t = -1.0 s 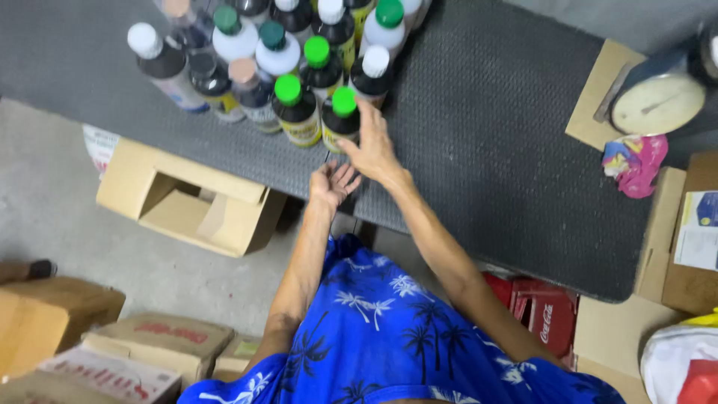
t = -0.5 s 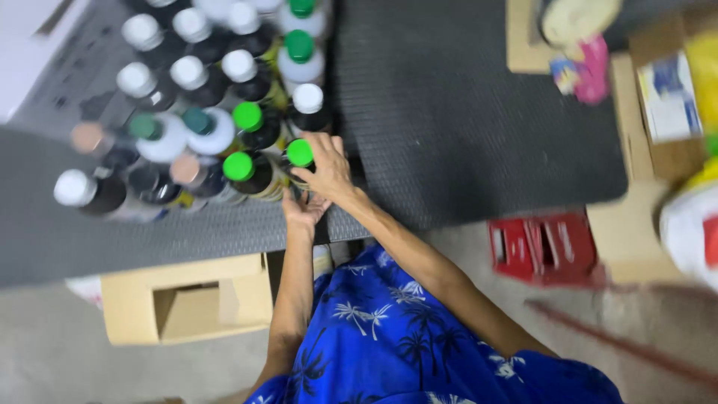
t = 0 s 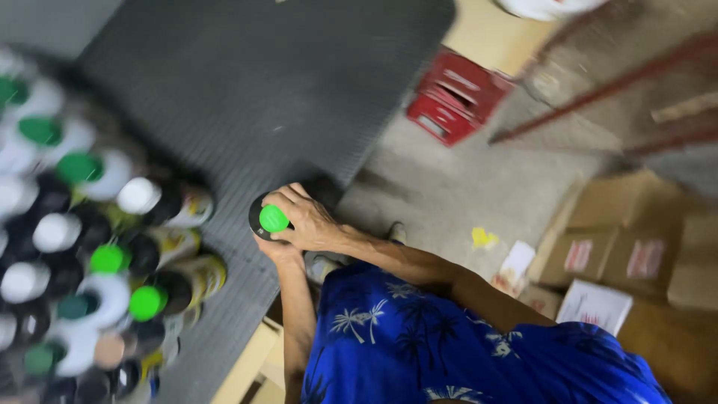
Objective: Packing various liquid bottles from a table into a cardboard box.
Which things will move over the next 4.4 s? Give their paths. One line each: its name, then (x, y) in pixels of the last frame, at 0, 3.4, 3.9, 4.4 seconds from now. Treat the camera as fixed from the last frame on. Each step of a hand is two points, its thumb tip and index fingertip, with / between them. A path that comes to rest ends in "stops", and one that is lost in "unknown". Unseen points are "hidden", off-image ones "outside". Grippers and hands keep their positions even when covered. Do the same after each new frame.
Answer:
dark bottle with green cap and yellow label: (273, 219) outside outside outside
left hand: (254, 226)/(265, 208) outside unknown

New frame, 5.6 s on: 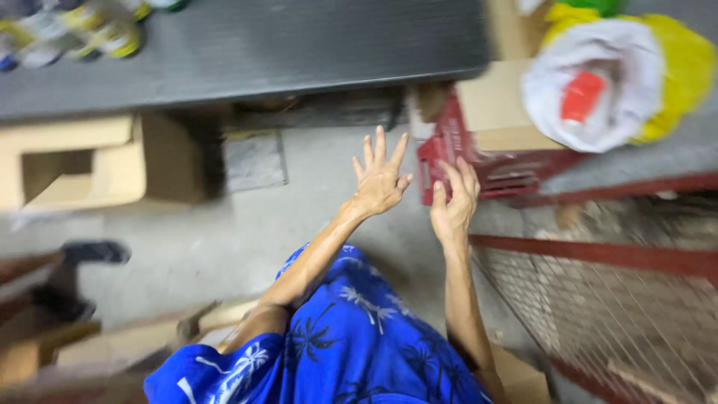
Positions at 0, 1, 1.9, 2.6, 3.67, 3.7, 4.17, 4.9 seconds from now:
dark bottle with green cap and yellow label: (110, 30) (110, 30) (110, 30) (111, 45) (314, 136) (322, 146) (421, 264) outside
left hand: (410, 179)/(403, 137) (228, 85)/(202, 67) (145, 80)/(156, 83) (113, 58)/(130, 49) (317, 130)/(334, 145) (325, 139)/(341, 155) (424, 247)/(424, 269) outside
right hand: (436, 184)/(442, 165) (229, 91)/(217, 72) (145, 40)/(122, 13) outside (287, 117)/(318, 95) (297, 128)/(328, 108) (418, 266)/(458, 282) outside

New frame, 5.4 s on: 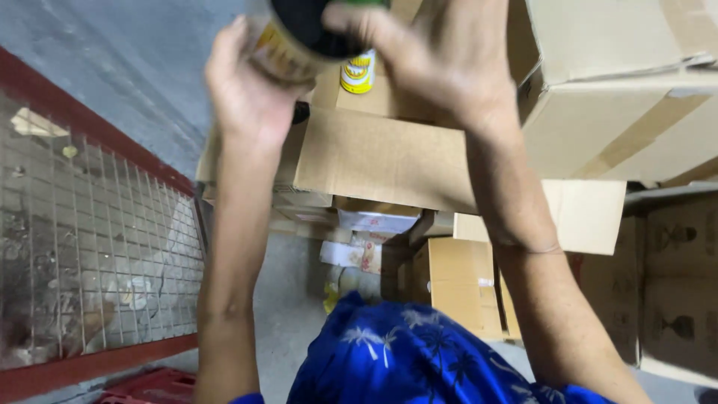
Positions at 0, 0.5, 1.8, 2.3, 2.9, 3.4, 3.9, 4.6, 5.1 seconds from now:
dark bottle with green cap and yellow label: (309, 31) (397, 28) (404, 53) (398, 54) (398, 54) hidden hidden hidden hidden
left hand: (238, 28)/(259, 14) (369, 3)/(387, 12) (395, 34)/(400, 17) (340, 153)/(325, 107) (277, 264)/(231, 256) outside outside outside outside
right hand: (348, 42)/outside outside unknown

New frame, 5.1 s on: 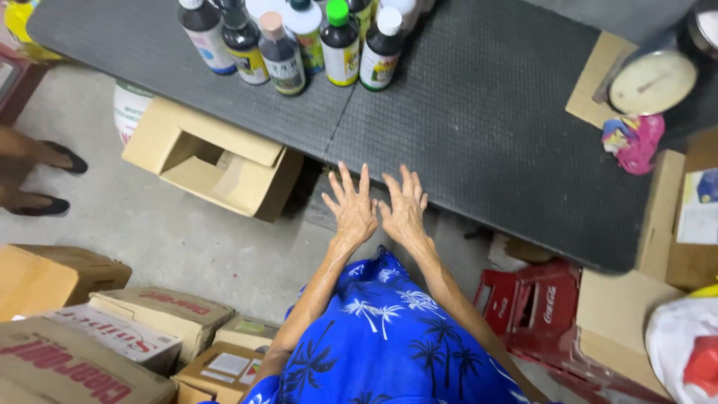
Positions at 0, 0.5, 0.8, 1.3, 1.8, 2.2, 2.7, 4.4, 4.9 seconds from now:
dark bottle with white cap and white label: (381, 52) (381, 52) (381, 52) (377, 53) (381, 109) (420, 166) (477, 360) outside outside
left hand: (376, 201)/(363, 165) (382, 157)/(365, 126) (381, 145)/(363, 123) (356, 109)/(364, 115) (366, 105)/(381, 112) (410, 152)/(428, 163) (473, 330)/(467, 348) outside outside
right hand: (379, 205)/(387, 176) (391, 152)/(397, 119) (391, 102)/(402, 62) (376, 38)/(390, 3) (388, 79)/(410, 57) (433, 154)/(464, 145) (498, 393)/outside unknown

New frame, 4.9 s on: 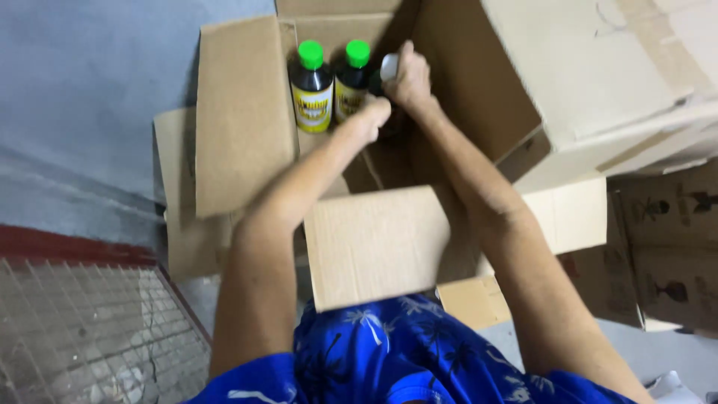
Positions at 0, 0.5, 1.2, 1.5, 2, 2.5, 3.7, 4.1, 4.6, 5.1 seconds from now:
left hand: (394, 99)/(390, 96) (395, 127)/(394, 124) (350, 193)/(323, 158) (329, 229)/(286, 205) (305, 390)/outside outside outside outside outside outside
right hand: (391, 76)/(403, 52) (399, 88)/(400, 59) (333, 85)/(328, 51) (291, 244)/(263, 213) (297, 394)/(258, 386) outside outside outside outside outside

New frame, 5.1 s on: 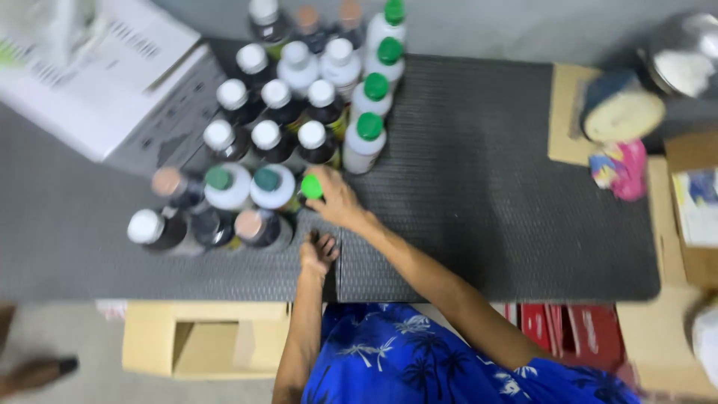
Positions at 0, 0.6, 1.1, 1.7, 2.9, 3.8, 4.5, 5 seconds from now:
dark bottle with green cap and yellow-white label: (314, 192) (364, 232) (472, 347) outside outside outside outside outside
left hand: (308, 233)/(318, 230) (352, 228)/(371, 224) (476, 339)/(489, 352) outside outside outside outside outside
right hand: (309, 200)/(310, 171) (379, 244)/(395, 221) outside outside outside outside outside outside

